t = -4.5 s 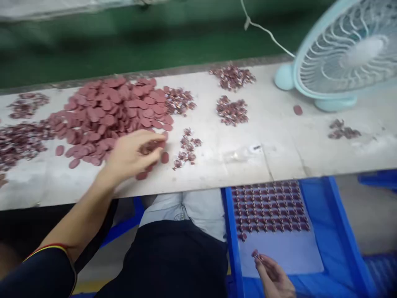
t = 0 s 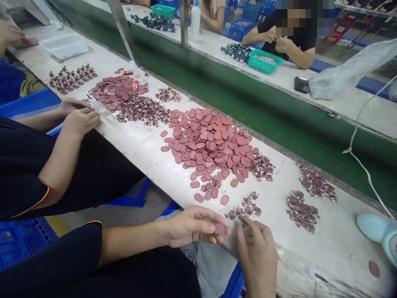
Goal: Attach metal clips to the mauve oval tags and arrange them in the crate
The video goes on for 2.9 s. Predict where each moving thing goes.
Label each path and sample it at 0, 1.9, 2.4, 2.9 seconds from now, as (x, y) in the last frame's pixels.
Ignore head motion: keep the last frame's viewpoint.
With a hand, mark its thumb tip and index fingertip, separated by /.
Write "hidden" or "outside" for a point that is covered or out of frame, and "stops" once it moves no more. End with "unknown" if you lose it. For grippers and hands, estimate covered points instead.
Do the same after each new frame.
mauve oval tag: (220, 228) (235, 259) outside outside
small metal clip: hidden (244, 261) outside outside
left hand: (218, 230)/(224, 224) (232, 269)/(229, 259) (235, 230)/(235, 229) (230, 205)/(233, 201)
right hand: (238, 224)/(241, 218) (236, 259)/(242, 267) unknown

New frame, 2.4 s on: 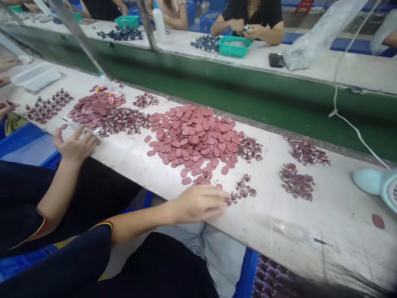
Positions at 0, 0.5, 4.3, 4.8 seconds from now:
mauve oval tag: (219, 187) hidden (231, 245) (228, 239)
left hand: (229, 215)/(230, 214) (222, 192)/(226, 188) (227, 245)/(235, 239) (224, 238)/(231, 234)

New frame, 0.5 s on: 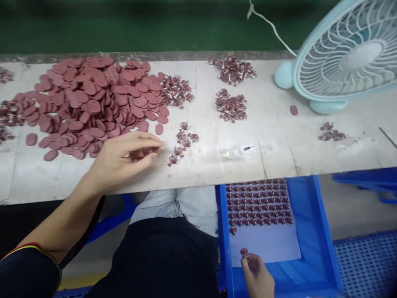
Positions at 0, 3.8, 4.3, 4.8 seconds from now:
clear glue bottle: (236, 152) hidden hidden (225, 156)
mauve oval tag: hidden (173, 198) (165, 196) (146, 185)
left hand: (155, 154)/(162, 148) (166, 202)/(180, 190) (157, 199)/(173, 188) (137, 189)/(156, 178)

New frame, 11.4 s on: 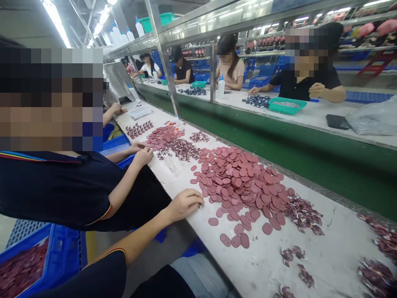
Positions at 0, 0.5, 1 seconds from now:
left hand: (199, 202)/(204, 205) (220, 236)/(226, 237) (228, 247)/(227, 241)

